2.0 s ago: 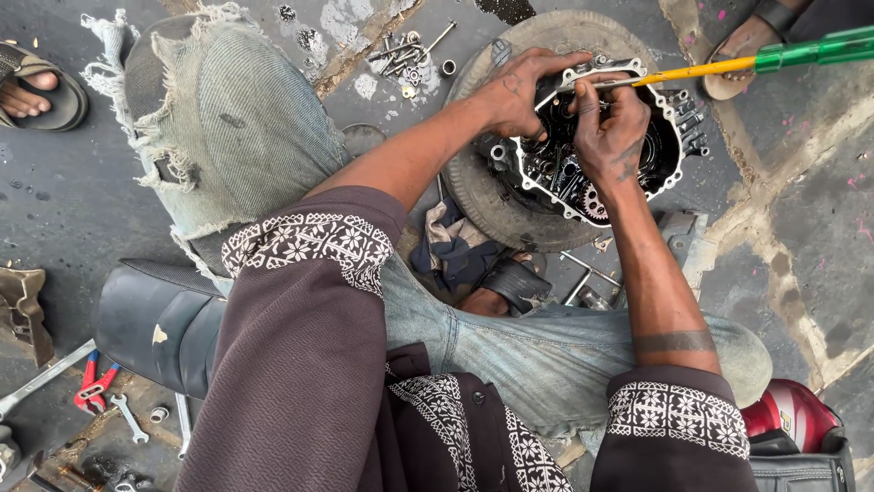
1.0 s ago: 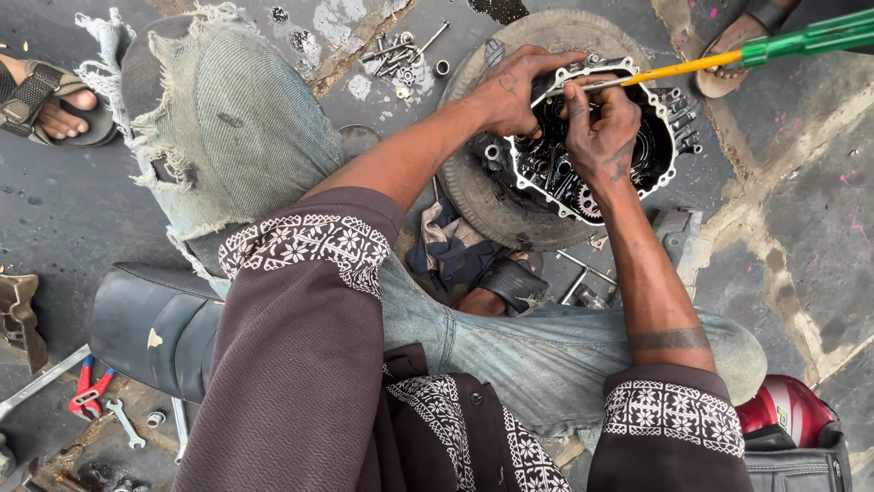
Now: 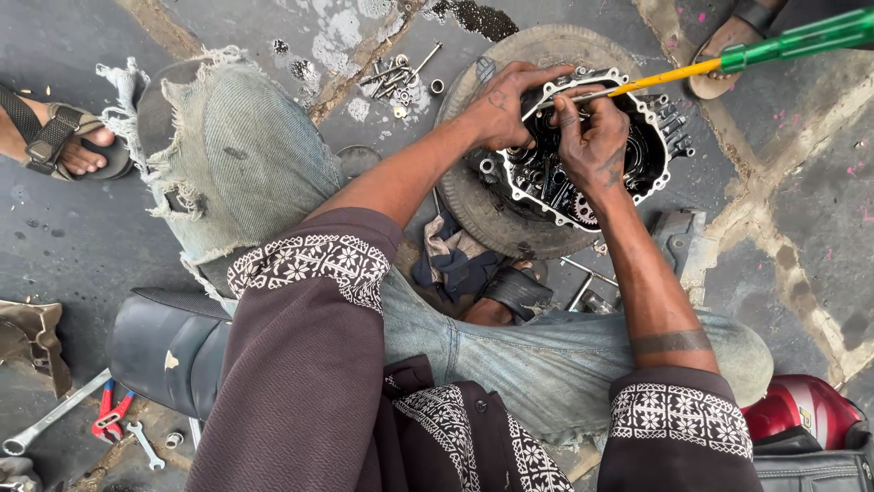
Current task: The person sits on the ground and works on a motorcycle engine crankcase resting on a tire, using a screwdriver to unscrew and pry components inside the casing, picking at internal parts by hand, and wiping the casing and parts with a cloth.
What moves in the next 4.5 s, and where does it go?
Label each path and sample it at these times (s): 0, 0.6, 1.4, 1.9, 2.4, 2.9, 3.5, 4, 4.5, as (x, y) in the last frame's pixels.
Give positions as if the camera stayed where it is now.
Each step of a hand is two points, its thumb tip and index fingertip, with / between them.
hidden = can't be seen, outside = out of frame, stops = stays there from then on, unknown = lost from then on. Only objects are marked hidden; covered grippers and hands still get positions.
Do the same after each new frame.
green-handled screwdriver with yellow shaft: (710, 66) (722, 75) (715, 72) (712, 70) (712, 66) (710, 74) (605, 200) (600, 213) (613, 215)
left hand: (530, 152)/(571, 67) (531, 151)/(572, 68) (531, 150)/(570, 68) (532, 148)/(569, 70) (531, 148)/(568, 69) (532, 148)/(566, 69) (561, 135)/(557, 81) (545, 133)/(557, 84) (550, 127)/(559, 82)
right hand: (558, 96)/(561, 99) (574, 84)/(576, 88) (565, 85)/(564, 87) (567, 83)/(565, 86) (564, 84)/(561, 86) (564, 80)/(560, 83) (560, 117)/(560, 100) (553, 135)/(546, 120) (553, 131)/(547, 124)

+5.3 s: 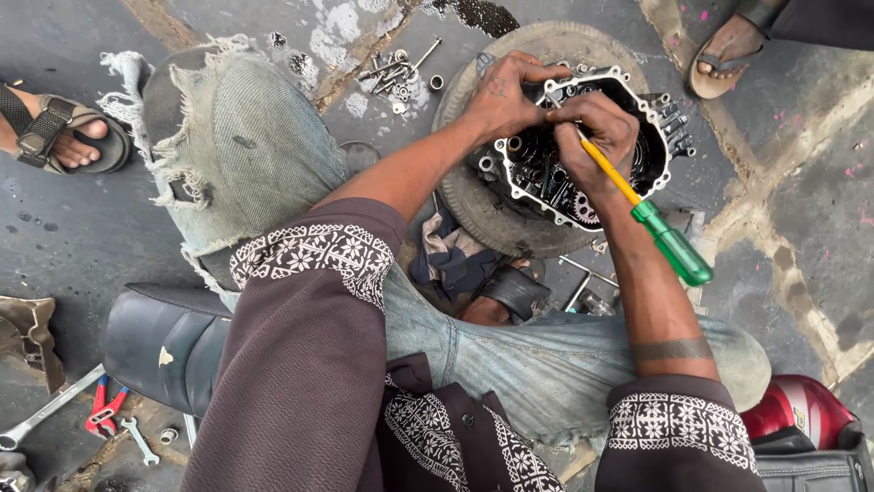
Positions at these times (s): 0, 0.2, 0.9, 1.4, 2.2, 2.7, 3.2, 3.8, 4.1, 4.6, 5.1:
green-handled screwdriver with yellow shaft: (634, 200) (627, 202) (661, 195) (630, 200) (595, 200) (584, 196) (591, 195) (591, 196) stops
left hand: (551, 116)/(567, 74) (555, 118)/(564, 73) (594, 98)/(607, 44) (599, 81)/(598, 62) (600, 81)/(600, 54) (595, 81)/(597, 55) (600, 87)/(601, 67) stops
right hand: (564, 123)/(556, 117) (566, 123)/(556, 114) (628, 98)/(636, 78) (608, 99)/(610, 85) (594, 99)/(599, 90) stops

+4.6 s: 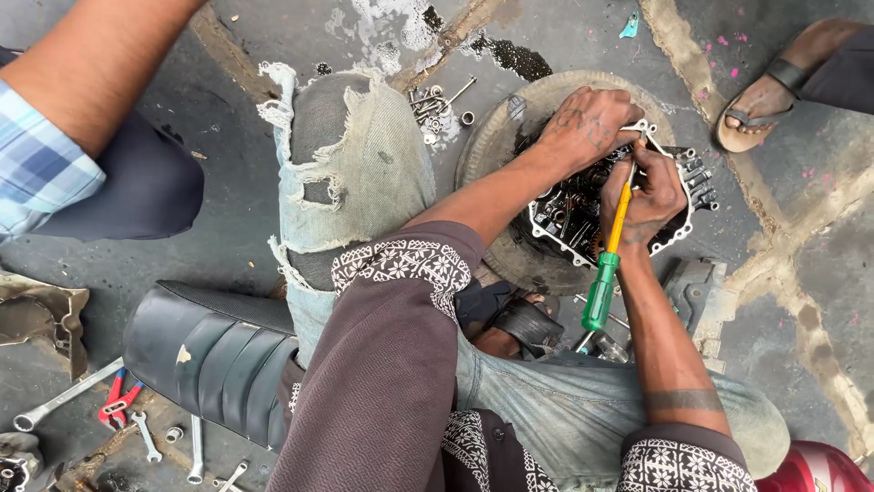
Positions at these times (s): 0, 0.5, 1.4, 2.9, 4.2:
green-handled screwdriver with yellow shaft: (613, 243) (617, 247) (627, 253) (622, 247) (748, 318)
engine crankcase with orange gear: (610, 195) (611, 197) (611, 200) (613, 198) (590, 183)
left hand: (634, 140)/(637, 118) (632, 140)/(637, 119) (636, 142)/(637, 123) (636, 135)/(637, 113) (648, 163)/(663, 115)
right hand: (630, 157)/(637, 152) (629, 154)/(636, 148) (633, 155)/(639, 152) (634, 153)/(639, 143) (763, 197)/(739, 166)

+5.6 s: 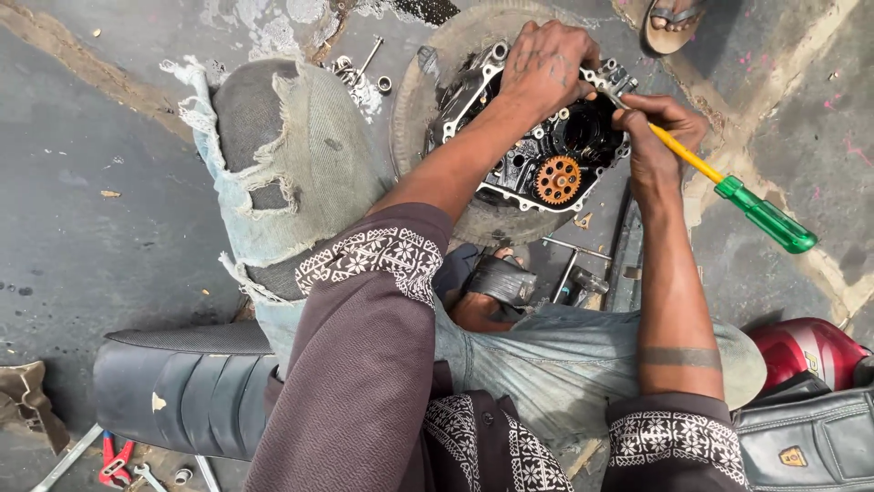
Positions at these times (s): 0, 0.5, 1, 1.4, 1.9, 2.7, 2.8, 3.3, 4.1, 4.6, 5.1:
green-handled screwdriver with yellow shaft: (712, 174) (668, 183) (717, 172) (735, 165) (828, 224) (730, 177) (666, 183) (645, 189) (614, 199) stops
engine crankcase with orange gear: (537, 133) (531, 127) (532, 133) (532, 125) (557, 142) (556, 156) (556, 156) (556, 156) (615, 58) (649, 52) (636, 53)
blue and beige cloth rag: (457, 269) (457, 269) (457, 269) (457, 269) (457, 269) (442, 256) (445, 253) (590, 242) (708, 16) (659, 3) (582, 70)
left hand: (591, 92)/(589, 65) (589, 86)/(587, 58) (590, 86)/(592, 82) (592, 80)/(594, 68) (598, 110)/(604, 107) (458, 285)/(463, 276) (466, 282)/(474, 271) (600, 210)/(588, 193) (544, 69)/(505, 62) (573, 140)/(530, 58) (551, 118)/(522, 58)
right hand: (627, 109)/(625, 100) (610, 108)/(611, 96) (645, 94)/(641, 84) (650, 79)/(652, 68) (773, 85)/(756, 83) (681, 159)/(670, 198) (630, 194)/(631, 226) (605, 200)/(600, 218) (689, 26)/(719, 5) (594, 28)/outside (564, 117)/(544, 84)

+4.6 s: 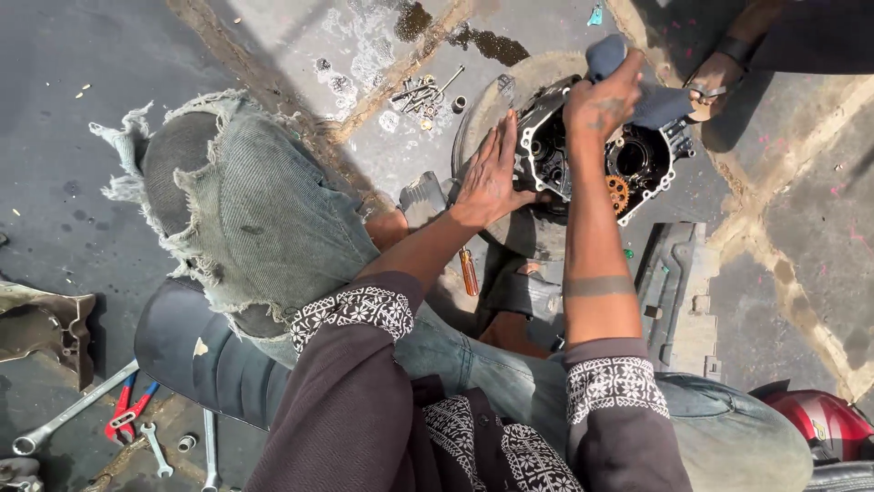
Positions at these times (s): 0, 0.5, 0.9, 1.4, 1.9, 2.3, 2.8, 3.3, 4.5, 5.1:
engine crankcase with orange gear: (597, 150) (591, 143) (561, 149) (550, 159) (557, 148) (562, 156) (601, 134) (601, 134) (577, 133) (578, 126)
blue and beige cloth rag: (639, 85) (528, 154) (591, 207) (589, 58) (645, 180) (542, 249) (519, 196) (517, 208) (482, 268) (484, 260)
left hand: (546, 201)/(509, 112) (528, 174)/(500, 111) (529, 204)/(488, 107) (528, 215)/(490, 99) (525, 208)/(477, 96) (520, 209)/(484, 106) (527, 247)/(504, 206) (516, 246)/(490, 210) (471, 255)/(472, 244) (461, 260)/(470, 243)
right hand: (592, 83)/(623, 55) (529, 183)/(506, 150) (618, 247)/(596, 215) (589, 104)/(556, 78) (635, 215)/(628, 172) (540, 246)/(550, 215) (517, 208)/(514, 165) (511, 227)/(528, 196) (620, 136)/(624, 121) (599, 129)/(605, 93)

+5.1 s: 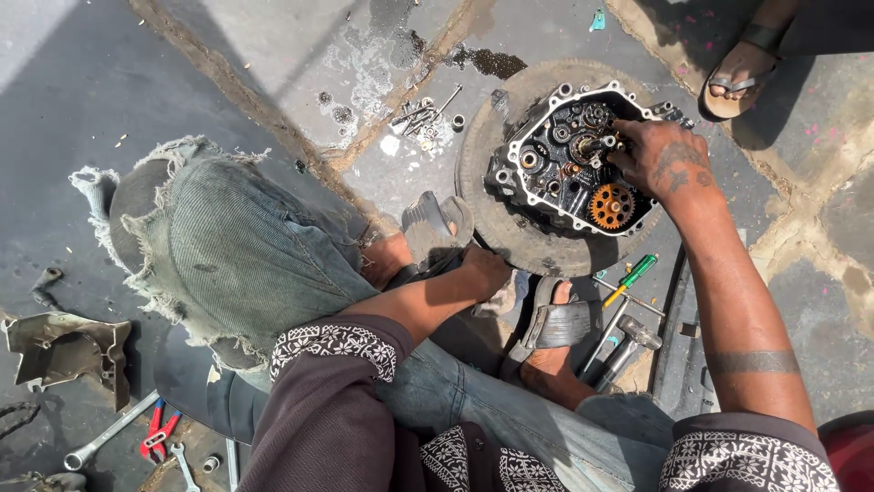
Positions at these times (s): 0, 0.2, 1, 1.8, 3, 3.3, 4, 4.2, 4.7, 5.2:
engine crankcase with orange gear: (590, 160) (588, 161) (584, 165) (584, 177) (583, 177) (579, 179) (592, 176) stops
blue and beige cloth rag: (503, 294) (502, 293) (494, 294) (496, 296) (497, 296) (494, 299) (492, 306) (525, 312) (565, 256) (565, 293)
left hand: (481, 292)/(491, 274) (485, 290)/(493, 276) (488, 290)/(489, 279) (482, 294)/(489, 285) (477, 295)/(493, 282) (484, 295)/(497, 285) (522, 295)/(524, 272) (571, 276)/(547, 259) (558, 212)/(534, 226) (569, 243)/(568, 265)
right hand: (614, 160)/(619, 124) (615, 164)/(613, 117) (617, 126)/(607, 116) (596, 140)/(613, 120) (595, 148)/(605, 127) (604, 150)/(598, 131) (734, 149)/(726, 87) (591, 286)/(597, 252) (577, 257)/(582, 246) (569, 252)/(567, 231)

